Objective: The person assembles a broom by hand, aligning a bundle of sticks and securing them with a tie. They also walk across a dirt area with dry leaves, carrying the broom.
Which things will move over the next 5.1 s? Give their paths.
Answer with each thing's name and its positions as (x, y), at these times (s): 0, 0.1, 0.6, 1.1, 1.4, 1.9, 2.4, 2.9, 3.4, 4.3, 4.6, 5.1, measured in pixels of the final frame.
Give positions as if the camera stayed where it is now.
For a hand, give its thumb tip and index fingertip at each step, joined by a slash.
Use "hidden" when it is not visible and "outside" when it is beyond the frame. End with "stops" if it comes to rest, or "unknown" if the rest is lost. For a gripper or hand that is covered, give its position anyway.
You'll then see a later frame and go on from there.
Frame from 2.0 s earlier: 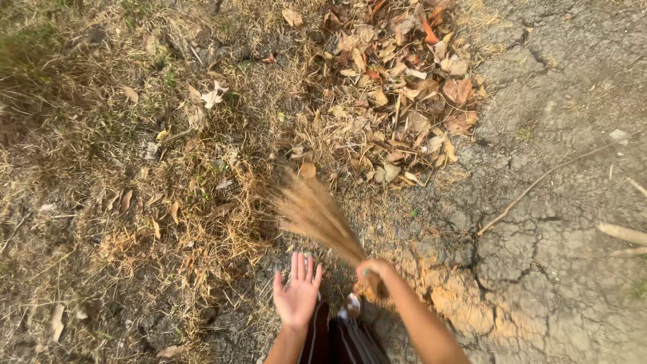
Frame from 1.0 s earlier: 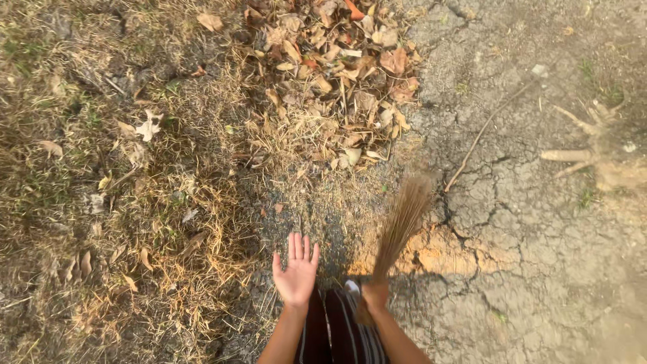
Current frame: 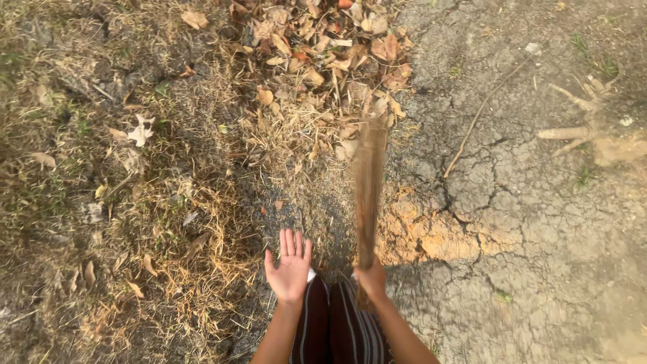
stick broom: (368, 207) (380, 212) (296, 197) (305, 193) (297, 188) (252, 184) (321, 126) (262, 146) (272, 121) (189, 131) (200, 115) (119, 212)
left hand: (267, 249)/(283, 228) (263, 251)/(279, 231) (243, 245)/(259, 224) (246, 243)/(263, 222) (226, 245)/(241, 221) (212, 227)/(223, 205) (228, 187)/(240, 166) (212, 179)/(219, 157) (209, 173)/(214, 152) (156, 190)/(154, 167) (126, 182)/(122, 160) (101, 216)/(100, 195)
right hand: (356, 269)/(364, 256) (358, 262)/(367, 257) (297, 233)/(299, 238) (306, 247)/(306, 246) (310, 254)/(311, 238) (283, 217)/(282, 223) (325, 176)/(328, 172) (289, 209)/(292, 192) (276, 167)/(279, 163) (212, 158)/(213, 163) (220, 178)/(219, 182) (201, 198)/(199, 198)

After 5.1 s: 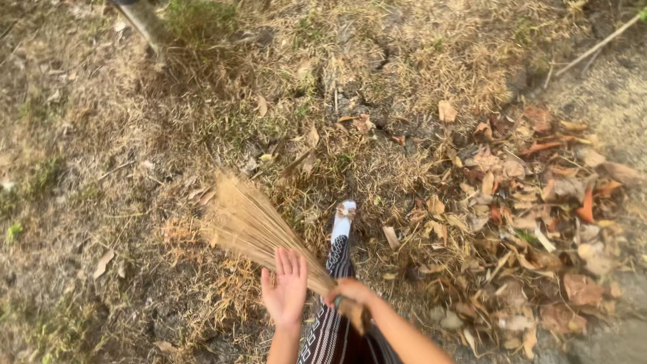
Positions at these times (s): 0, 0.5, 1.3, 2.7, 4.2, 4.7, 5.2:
stick broom: (271, 243) (347, 224) (317, 214) (385, 217) (343, 185) (440, 200) (349, 168)
left hand: (265, 268)/(278, 247) (267, 266)/(281, 245) (268, 237)/(281, 217) (285, 237)/(298, 222) (335, 209)/(350, 197) (341, 207)/(355, 196) (337, 194)/(350, 182)
right hand: (326, 300)/(323, 292) (329, 287)/(330, 285) (327, 265)/(329, 270) (344, 268)/(349, 265) (353, 253)/(361, 234) (386, 234)/(399, 230) (359, 240)/(363, 222)

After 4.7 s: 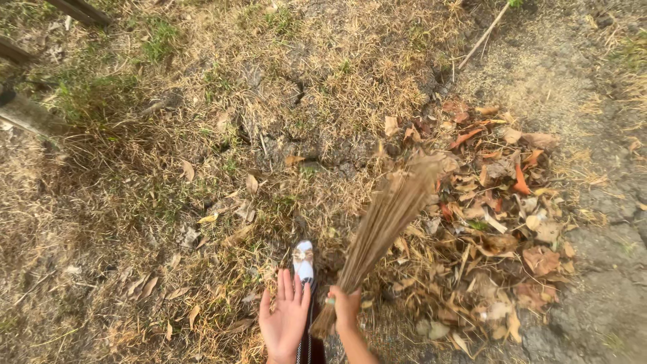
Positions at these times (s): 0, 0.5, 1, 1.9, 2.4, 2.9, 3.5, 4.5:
stick broom: (376, 235) (274, 233) (359, 241) (386, 204) (389, 232) (427, 270) outside outside
left hand: (266, 289)/(280, 270) (259, 275)/(272, 255) (261, 289)/(274, 268) (312, 230)/(328, 216) (316, 242)/(330, 228) (336, 272)/(352, 256) (433, 358)/(447, 344) outside
right hand: (332, 289)/(346, 277) (301, 312)/(305, 284) (326, 309)/(340, 299) (369, 236)/(370, 240) (342, 288)/(354, 280) (416, 315)/(415, 317) outside outside

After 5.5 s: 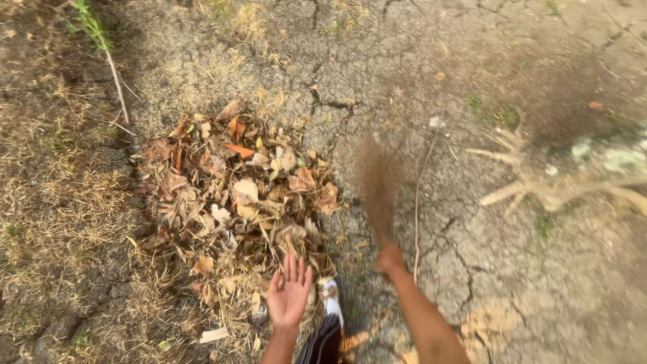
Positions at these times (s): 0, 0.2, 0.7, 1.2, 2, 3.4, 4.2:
stick broom: (379, 202) (320, 226) (336, 221) (387, 128) (417, 101) (378, 11) (329, 38)
left hand: (278, 271)/(288, 254) (280, 253)/(289, 238) (284, 221)/(292, 207) (291, 190)/(297, 179) (358, 104)/(363, 98) (315, 83)/(312, 78) (297, 34)/(296, 33)
right hand: (376, 258)/(381, 248) (343, 273)/(342, 266) (409, 271)/(399, 262) (394, 173)/(402, 163) (499, 134)/(480, 122) (392, 51)/(396, 47) (405, 21)/(397, 28)

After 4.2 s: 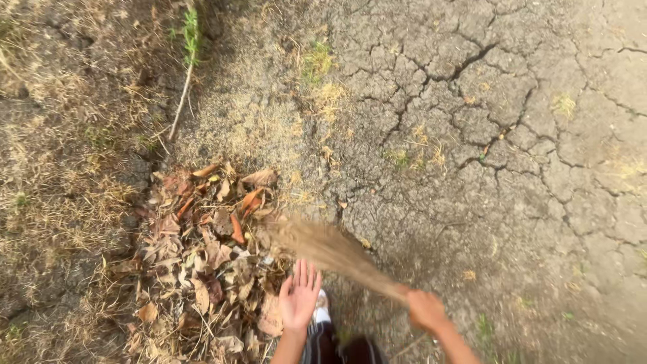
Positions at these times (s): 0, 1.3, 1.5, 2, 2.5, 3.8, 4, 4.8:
stick broom: (342, 258) (361, 182) (376, 164) (317, 203) (339, 221) (481, 216) (502, 188) (522, 121)
left hand: (290, 278)/(298, 261) (318, 198)/(323, 188) (322, 199)/(326, 188) (322, 212)/(327, 201) (302, 232)/(308, 218) (375, 182)/(385, 172) (401, 160)/(410, 153) (453, 89)/(460, 87)
right hand: (417, 309)/(408, 302) (433, 196)/(430, 184) (423, 196)/(428, 195) (383, 213)/(378, 204) (387, 273)/(388, 265) (479, 235)/(463, 233) (496, 212)/(484, 210) (523, 140)/(506, 138)

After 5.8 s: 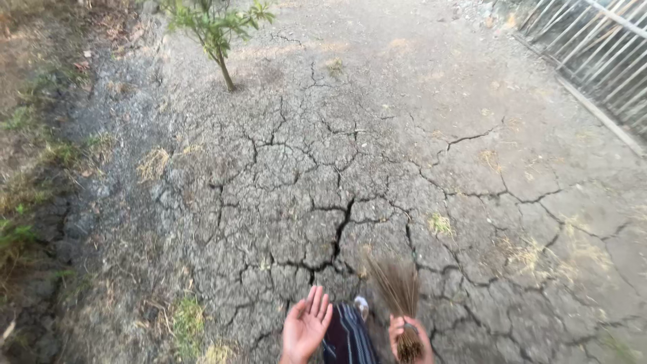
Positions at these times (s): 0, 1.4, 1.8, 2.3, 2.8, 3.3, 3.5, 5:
stick broom: (399, 300) (376, 112) (362, 80) (385, 57) (398, 28) (377, 13) outside outside
left hand: (303, 302)/(315, 288) (317, 122)/(322, 122) (307, 90)/(313, 89) (328, 65)/(332, 66) (349, 27)/(353, 28) (341, 10)/(344, 10) outside/(340, 0) outside
right hand: (407, 313)/(390, 312) (376, 121)/(368, 123) (372, 85)/(361, 92) (387, 61)/(377, 64) (400, 35)/(393, 40) (384, 16)/(379, 20) outside/(368, 3) outside

